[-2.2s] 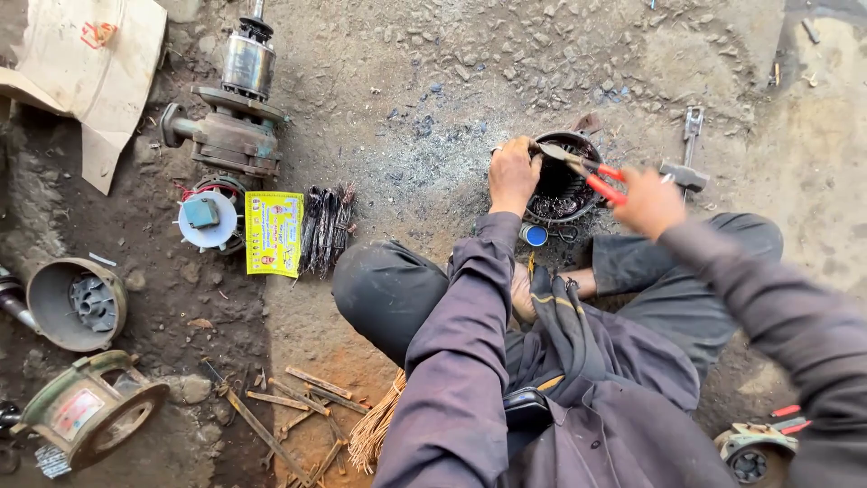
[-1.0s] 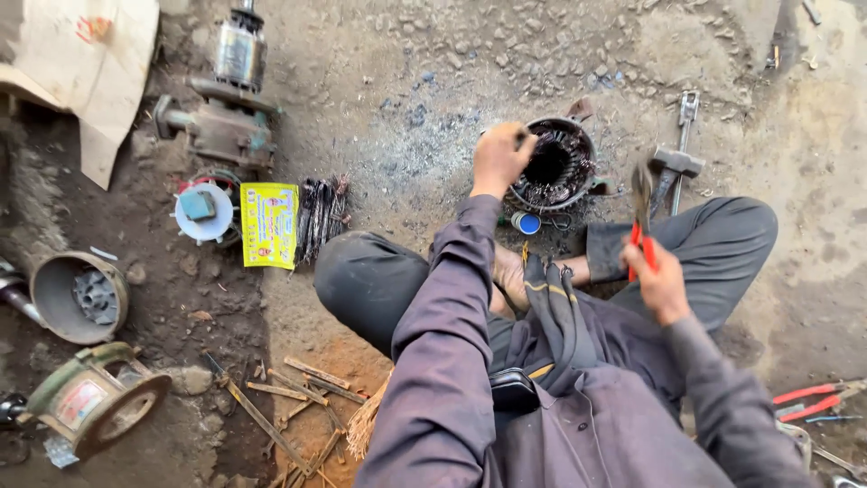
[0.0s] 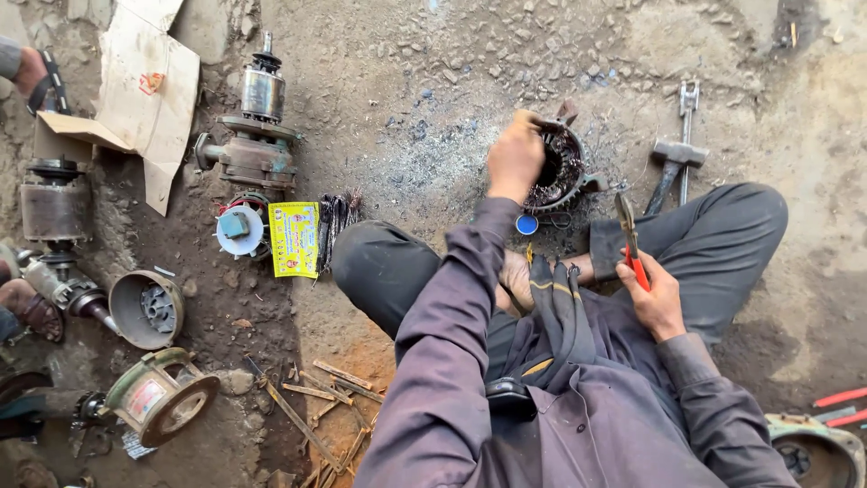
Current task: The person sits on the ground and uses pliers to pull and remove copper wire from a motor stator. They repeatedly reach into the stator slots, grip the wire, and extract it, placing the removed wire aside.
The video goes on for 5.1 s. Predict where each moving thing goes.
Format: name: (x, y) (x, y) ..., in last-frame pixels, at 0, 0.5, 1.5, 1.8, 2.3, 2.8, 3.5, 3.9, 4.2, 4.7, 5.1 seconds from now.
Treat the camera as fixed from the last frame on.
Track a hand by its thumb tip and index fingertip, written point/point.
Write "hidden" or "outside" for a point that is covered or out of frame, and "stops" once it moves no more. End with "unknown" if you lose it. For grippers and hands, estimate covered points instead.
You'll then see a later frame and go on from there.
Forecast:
red-handled pliers: (631, 244) (613, 256) (546, 194) (548, 197) (538, 193) (536, 192) (530, 193) (534, 180) (530, 176) (542, 175) (532, 190)
left hand: (535, 132)/(538, 120) (506, 163)/(512, 129) (491, 164)/(497, 132) (491, 170)/(496, 136) (489, 168)/(494, 134) (489, 169)/(493, 135) (499, 162)/(496, 135) (499, 153)/(494, 127) (502, 155)/(496, 129) (541, 210)/(500, 123) (536, 196)/(499, 125)
right hand: (619, 266)/(626, 249) (604, 285)/(616, 265) (554, 203)/(560, 207) (556, 201)/(563, 208) (546, 194)/(558, 207) (545, 190)/(547, 207) (542, 208)/(547, 216) (545, 189)/(558, 198) (542, 179)/(554, 183) (547, 174)/(554, 180) (532, 212)/(540, 206)

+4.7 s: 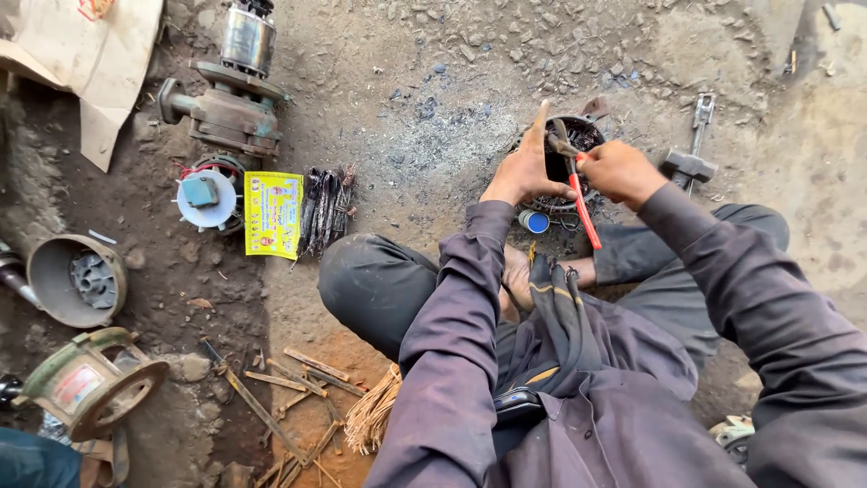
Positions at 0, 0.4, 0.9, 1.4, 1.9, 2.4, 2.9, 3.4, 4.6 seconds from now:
red-handled pliers: (572, 161) (563, 176) (570, 183) (587, 168) (592, 171) (591, 166) (592, 199) (629, 233) (635, 243)
left hand: (572, 199)/(541, 99) (566, 183)/(541, 101) (562, 181)/(536, 97) (540, 158)/(525, 91) (539, 156)/(526, 97) (534, 157)/(522, 99) (536, 162)/(526, 96) (555, 133)/(552, 120) (602, 72)/(597, 51)
right hand: (578, 161)/(583, 168) (561, 200)/(568, 194) (569, 239)/(569, 240) (589, 201)/(622, 215) (596, 199)/(628, 216) (594, 185)/(634, 199) (580, 222)/(571, 229) (615, 258)/(605, 257) (623, 270)/(612, 269)

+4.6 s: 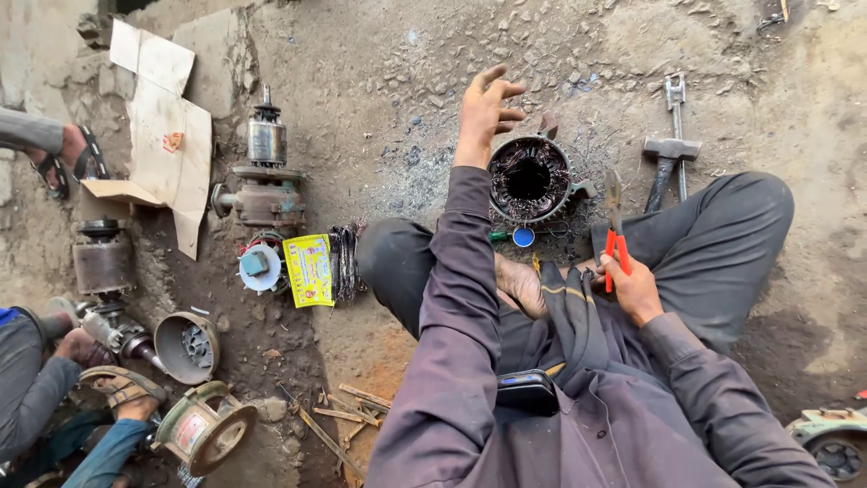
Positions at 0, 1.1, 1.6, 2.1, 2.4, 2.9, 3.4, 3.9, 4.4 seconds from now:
red-handled pliers: (615, 228) (541, 198) (536, 181) (536, 195) (529, 168) (521, 183) (545, 190) (548, 177) (533, 197)
left hand: (506, 87)/(504, 67) (497, 157)/(490, 134) (493, 156)/(488, 137) (499, 158)/(486, 136) (495, 155)/(480, 136) (497, 155)/(479, 138) (498, 161)/(482, 136) stops
right hand: (606, 257)/(600, 257) (550, 207)/(555, 194) (537, 183)/(542, 177) (544, 204)/(546, 190) (522, 158)/(532, 150) (529, 202)/(536, 189) (560, 231)/(565, 231) (572, 219)/(586, 222) (538, 223)/(557, 222)

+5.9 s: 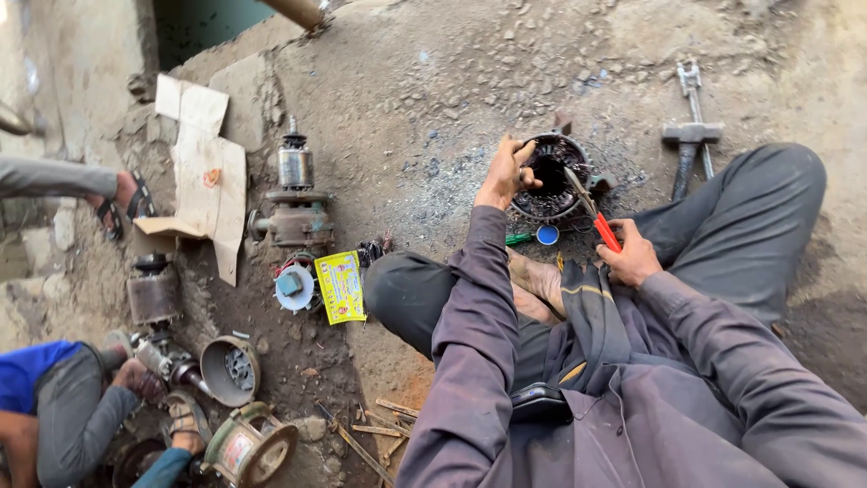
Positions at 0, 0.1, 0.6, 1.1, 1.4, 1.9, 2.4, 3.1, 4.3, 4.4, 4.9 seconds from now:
red-handled pliers: (593, 211) (592, 209) (569, 188) (560, 184) (555, 166) (556, 188) (554, 187) (552, 187) (557, 175) (559, 174) (552, 172)
left hand: (515, 140)/(508, 128) (508, 143)/(503, 125) (522, 162)/(515, 128) (512, 159)/(500, 126) (514, 156)/(496, 134) (515, 155)/(518, 146) (508, 155)/(520, 145) (511, 155)/(516, 142) (501, 157)/(508, 144) (499, 154)/(515, 145) (440, 122)/(425, 89)
right hand: (599, 246)/(613, 221) (597, 244)/(609, 218) (583, 219)/(585, 203) (573, 185)/(572, 173) (561, 159)/(562, 155) (577, 199)/(572, 183) (523, 144)/(531, 142) (564, 200)/(567, 191) (568, 214)/(577, 204) (568, 204)/(581, 196) (549, 207)/(556, 182)

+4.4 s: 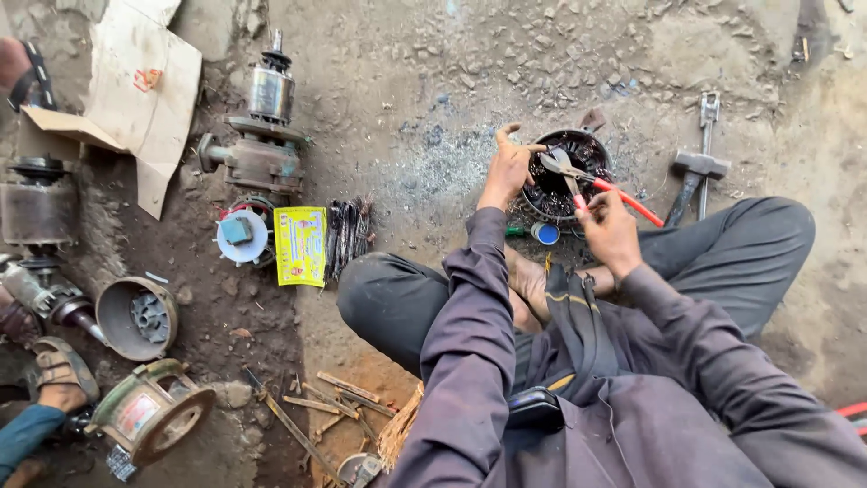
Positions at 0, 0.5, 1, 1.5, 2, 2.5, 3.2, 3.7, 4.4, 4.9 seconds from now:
red-handled pliers: (577, 179) (591, 178) (611, 195) (611, 195) (611, 195) (611, 195) (593, 173) (588, 182) (590, 189) (581, 151)
left hand: (528, 143)/(545, 138) (509, 91)/(502, 47) (522, 148)/(534, 113) (615, 202)/(618, 180) (837, 407)/(835, 394) (510, 160)/(516, 147) (797, 399)/(815, 385) (492, 131)/(497, 108) (504, 119)/(513, 89) (512, 119)/(521, 87)
right hand: (578, 212)/(594, 206) (578, 214)/(592, 189) (546, 419)/(516, 393) (674, 356)/(643, 306) (708, 289)/(714, 257) (610, 254)/(658, 185) (651, 203)/(658, 182) (604, 223)/(611, 236) (600, 221)/(614, 232) (589, 175)/(621, 187)

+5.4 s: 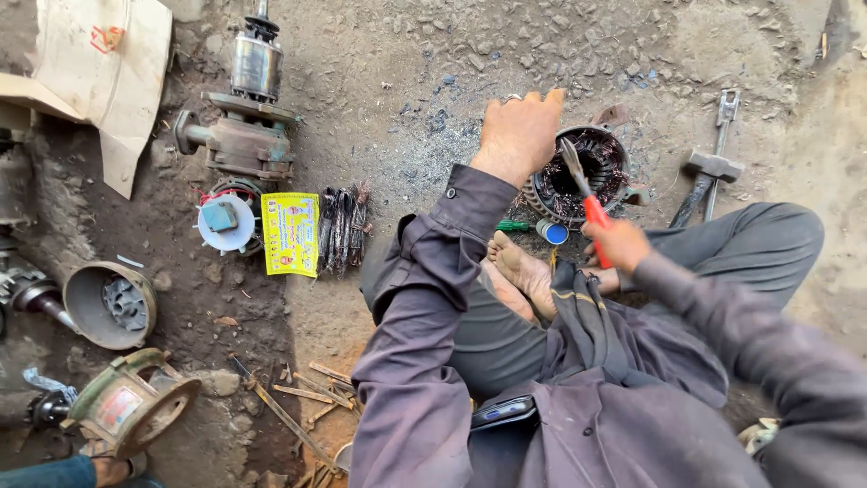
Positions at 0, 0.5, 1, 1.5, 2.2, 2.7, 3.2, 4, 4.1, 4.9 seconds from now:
red-handled pliers: (588, 197) (625, 248) (635, 244) (712, 257) (795, 207) (636, 246) (605, 208) (610, 191) (615, 193) (605, 161)
left hand: (539, 130)/(550, 98) (561, 161)/(582, 136) (547, 159)/(573, 112) (568, 154)/(557, 102) (581, 110)/(587, 92) (560, 141)/(571, 126) (563, 134)/(574, 116) (561, 133)/(577, 115) (560, 134)/(575, 118) (560, 141)/(575, 114)
right hand: (590, 228)/(598, 235) (606, 276)/(608, 261) (606, 272)/(614, 255) (663, 250)/(670, 236) (744, 224)/(771, 207) (623, 275)/(616, 265) (595, 228)/(596, 227) (608, 189)/(614, 189) (609, 188)/(615, 188) (596, 143)/(605, 139)

